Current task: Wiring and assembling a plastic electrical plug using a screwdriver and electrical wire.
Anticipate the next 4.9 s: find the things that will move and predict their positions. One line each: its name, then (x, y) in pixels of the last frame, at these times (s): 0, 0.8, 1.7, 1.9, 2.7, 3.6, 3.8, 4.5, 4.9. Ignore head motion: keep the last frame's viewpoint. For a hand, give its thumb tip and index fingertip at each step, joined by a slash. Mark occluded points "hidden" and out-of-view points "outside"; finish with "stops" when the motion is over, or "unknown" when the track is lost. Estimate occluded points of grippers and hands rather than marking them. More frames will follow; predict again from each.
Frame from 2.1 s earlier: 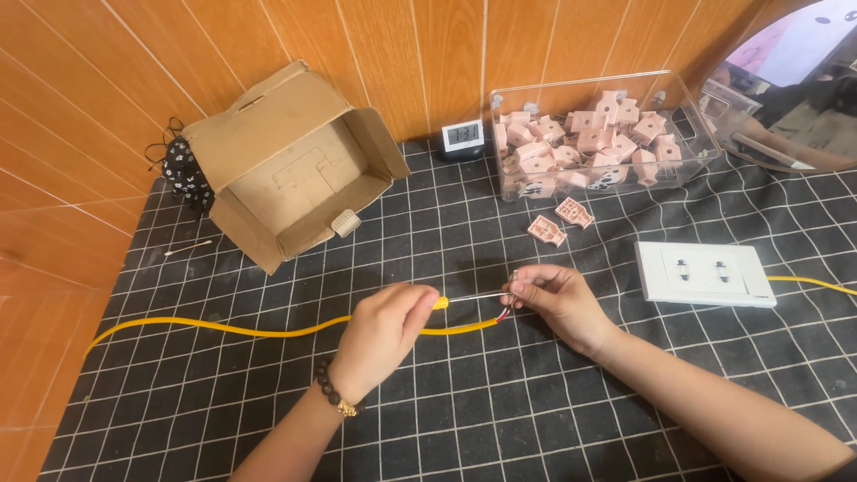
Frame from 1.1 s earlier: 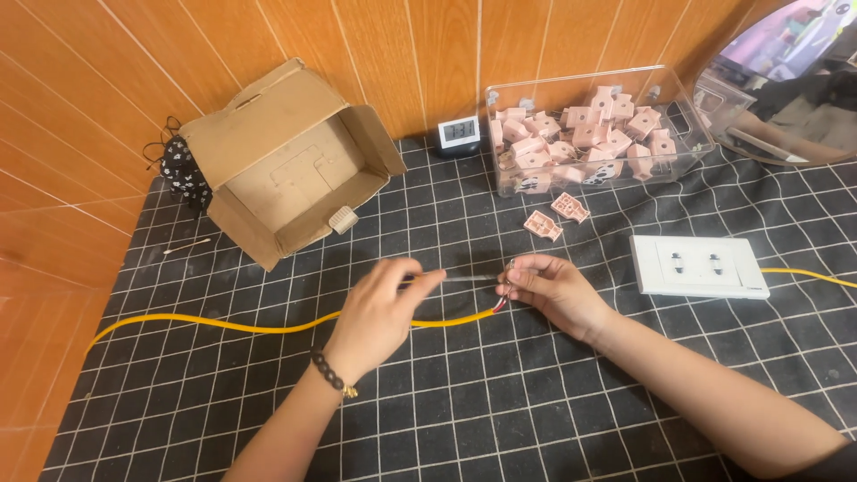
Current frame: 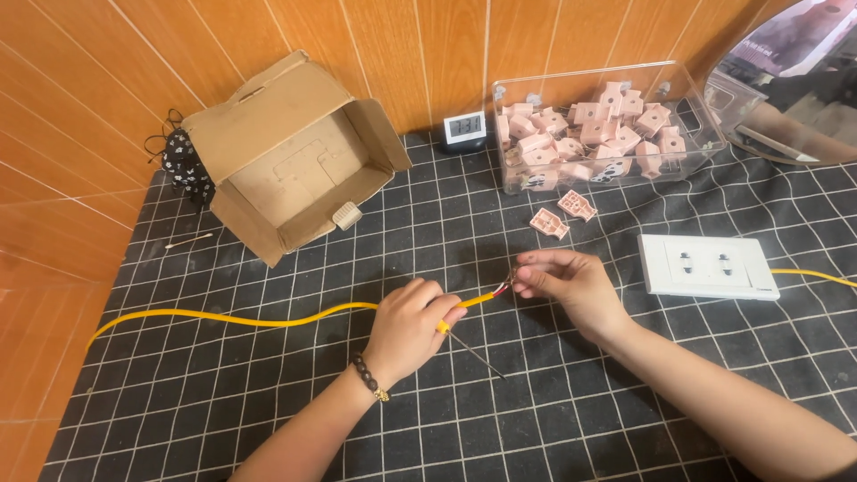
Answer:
yellow-handled screwdriver: (446, 331) (446, 333) (445, 334) (445, 334) (446, 340) (446, 344) (444, 341) (441, 336) (424, 280)
yellow cable with metal prongs: (305, 320) (304, 324) (303, 326) (303, 328) (304, 334) (304, 340) (306, 338) (303, 336) (298, 318)
left hand: (461, 314)/(458, 304) (463, 317)/(461, 309) (464, 320)/(462, 312) (463, 319)/(461, 311) (467, 325)/(466, 317) (468, 325)/(469, 321) (466, 322)/(467, 320) (463, 316)/(462, 312) (433, 296)/(417, 274)
right hand: (520, 272)/(518, 258) (509, 296)/(512, 288) (518, 284)/(523, 257) (529, 270)/(528, 252) (531, 260)/(526, 256) (523, 272)/(514, 268) (525, 269)/(514, 266) (526, 273)/(512, 267) (525, 270)/(514, 260)

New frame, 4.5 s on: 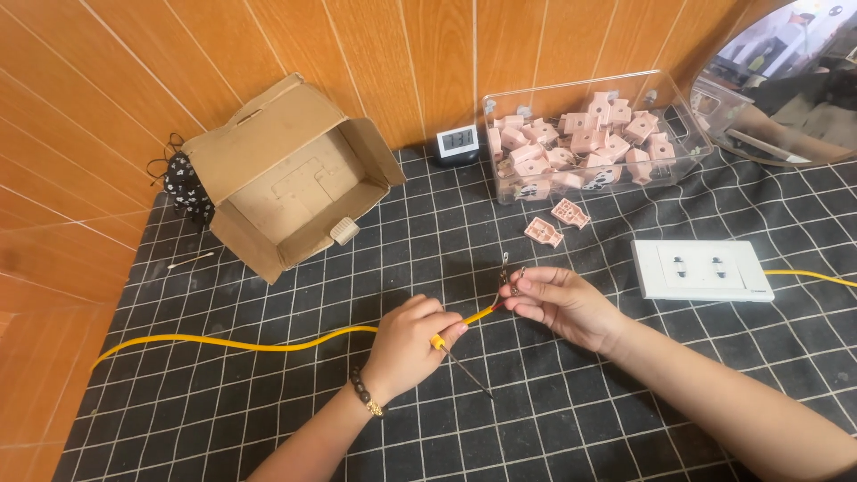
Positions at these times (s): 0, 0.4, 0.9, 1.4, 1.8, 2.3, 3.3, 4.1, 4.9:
yellow-handled screwdriver: (441, 344) (423, 289) (438, 302) (437, 305) (436, 303) (433, 302) (439, 301) (435, 294) (410, 282)
yellow cable with metal prongs: (305, 345) (300, 328) (301, 329) (298, 327) (298, 328) (297, 329) (295, 328) (301, 332) (302, 337)
left hand: (462, 324)/(462, 320) (432, 305)/(416, 283) (427, 296)/(434, 302) (427, 295)/(434, 302) (425, 294)/(431, 301) (418, 288)/(427, 302) (431, 310)/(438, 309) (424, 299)/(435, 292) (464, 332)/(466, 327)
right hand: (525, 281)/(511, 275) (523, 277)/(513, 268) (521, 283)/(512, 276) (518, 290)/(509, 283) (518, 292)/(510, 284) (516, 292)/(508, 284) (515, 291)/(507, 283) (512, 293)/(501, 288) (525, 286)/(522, 262)

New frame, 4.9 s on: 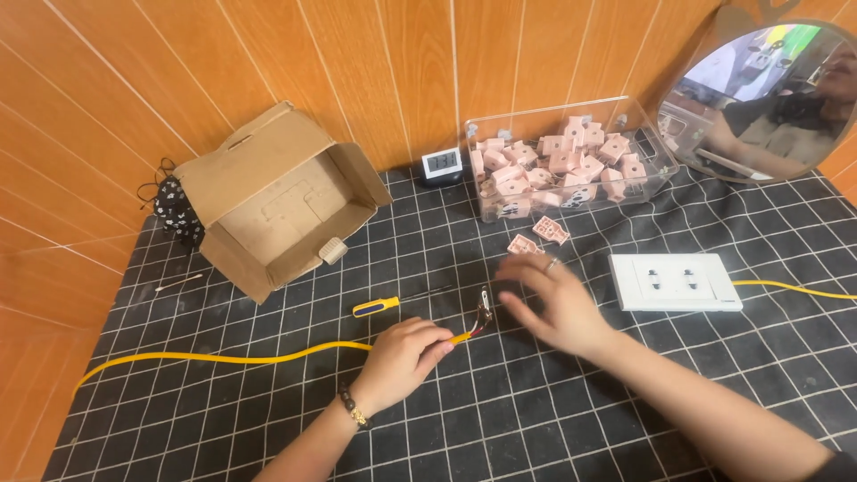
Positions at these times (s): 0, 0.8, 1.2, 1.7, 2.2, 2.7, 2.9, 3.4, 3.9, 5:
yellow cable with metal prongs: (289, 357) (284, 357) (274, 364) (280, 367) (283, 372) (285, 374) (285, 375) (285, 380) (283, 381) (280, 386)
pink plug shell half: (550, 230) (561, 253) (551, 282) (491, 269) (483, 293) (480, 295) (480, 296) (479, 301) (478, 299) (456, 342)
left hand: (448, 347)/(450, 342) (447, 347)/(450, 341) (446, 339)/(449, 336) (447, 336)/(458, 313) (437, 337)/(460, 308) (437, 339)/(460, 313) (438, 339)/(457, 318) (438, 343)/(459, 310) (446, 349)/(469, 319) (454, 324)/(456, 307)
right hand: (505, 299)/(501, 276) (562, 264)/(581, 257) (545, 286)/(566, 290) (487, 283)/(473, 271) (474, 308)/(460, 290) (479, 311)/(459, 290) (471, 305)/(459, 294) (478, 292)/(458, 284) (475, 293)/(456, 284) (439, 338)/(440, 351)

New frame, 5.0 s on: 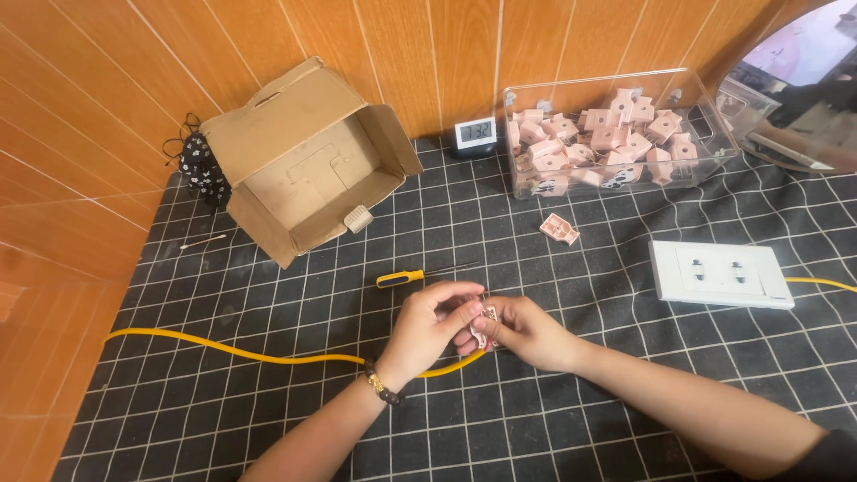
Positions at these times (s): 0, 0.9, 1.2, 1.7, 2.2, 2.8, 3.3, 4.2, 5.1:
yellow cable with metal prongs: (303, 360) (277, 364) (308, 372) (311, 369) (315, 361) (315, 356) stops
pink plug shell half: (483, 325) (487, 331) (486, 332) (485, 330) (494, 316) (500, 307) (503, 305) (502, 309) (506, 315)
pink plug shell half: (558, 229) (543, 262) (494, 287) (469, 292) (470, 294) (468, 288) (476, 299) (468, 292) (500, 313)
left hand: (482, 307)/(485, 290) (562, 251)/(550, 251) (471, 303)/(492, 288) (459, 307)/(468, 297) (457, 301)/(461, 293) (459, 290)/(466, 282) (458, 297)/(467, 271) (470, 317)/(476, 271) (503, 338)/(510, 307)
right hand: (466, 320)/(466, 334) (481, 326)/(468, 333) (480, 330)/(467, 337) (480, 327)/(469, 335) (486, 310)/(471, 311) (495, 295)/(476, 305) (499, 294)/(480, 303) (500, 295)/(479, 303) (492, 310)/(485, 316)

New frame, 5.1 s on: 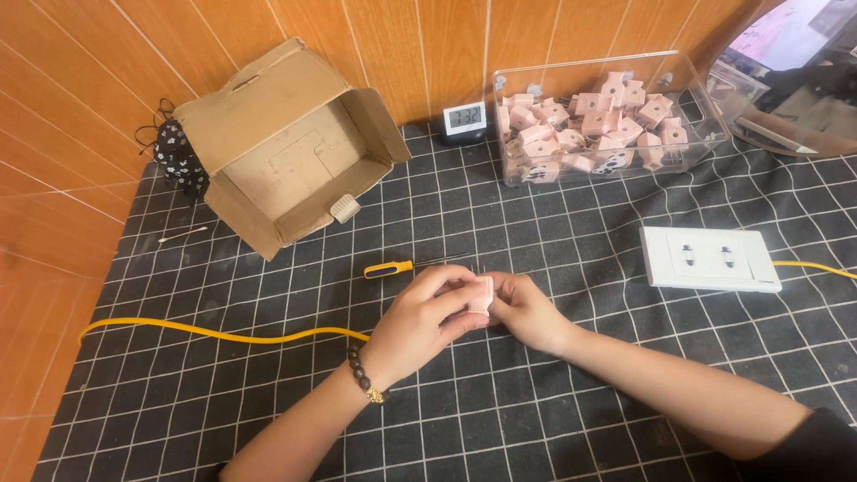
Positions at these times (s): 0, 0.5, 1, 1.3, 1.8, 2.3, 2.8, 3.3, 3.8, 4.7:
yellow cable with metal prongs: (289, 337) (291, 333) (292, 325) (293, 325) (294, 325) (293, 324) (293, 324) (296, 322) (301, 332) (298, 332)
pink plug shell half: (486, 297) (488, 292) (492, 287) (494, 287) (492, 286) (493, 288) (488, 287) (489, 278) (504, 260) (494, 278)
pink plug shell half: (478, 295) (480, 292) (487, 287) (489, 286) (488, 285) (489, 287) (481, 286) (486, 278) (504, 257) (493, 276)
left hand: (482, 321)/(488, 289) (479, 316)/(487, 286) (468, 309)/(488, 283) (469, 308)/(491, 285) (468, 307)/(494, 286) (471, 305)/(493, 287) (464, 311)/(482, 282) (473, 306)/(482, 269) (473, 314)/(482, 298) (492, 308)/(484, 296)
right hand: (472, 293)/(466, 299) (472, 313)/(463, 297) (482, 317)/(466, 279) (473, 306)/(461, 278) (471, 301)/(461, 280) (469, 307)/(461, 278) (463, 313)/(458, 278) (472, 288)/(465, 272) (493, 254)/(476, 250) (484, 271)/(464, 275)

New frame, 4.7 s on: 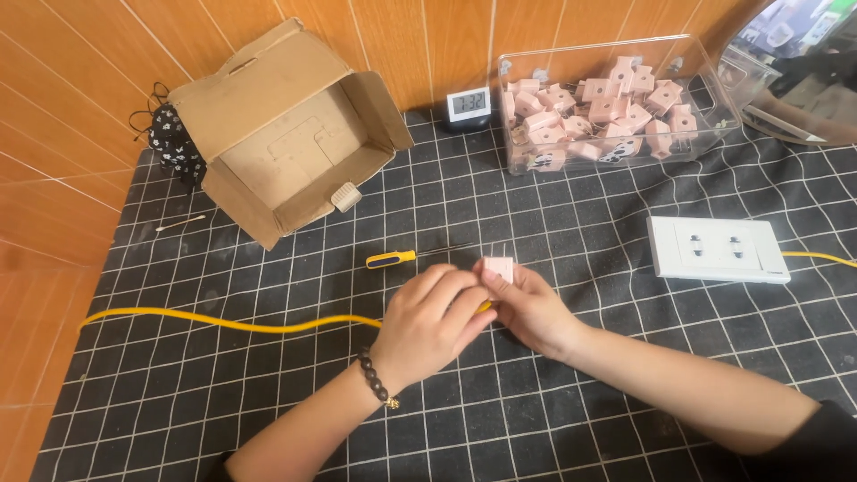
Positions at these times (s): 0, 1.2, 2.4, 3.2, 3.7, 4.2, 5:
yellow-handled screwdriver: (412, 254) (412, 254) (441, 275) (445, 275) (454, 283) (461, 294) (455, 286)
yellow cable with metal prongs: (297, 327) (293, 340) (296, 308) stops
pink plug shell half: (498, 272) (484, 312) (509, 254) (507, 254) (509, 251) (504, 255) (504, 256)
pink plug shell half: (497, 269) (478, 309) (506, 251) (505, 252) (508, 248) (502, 252) (500, 253)
left hand: (496, 303)/(488, 290) (487, 317)/(483, 279) (441, 286)/(441, 272) (442, 274)/(434, 271) (456, 286)/(448, 282) (475, 317)/(465, 261) (465, 302)/(450, 258)
right hand: (488, 265)/(467, 268) (454, 325)/(444, 315) (492, 259)/(484, 236) (491, 259)/(480, 240) (496, 252)/(483, 237) (487, 265)/(480, 242) (489, 267)/(480, 243)

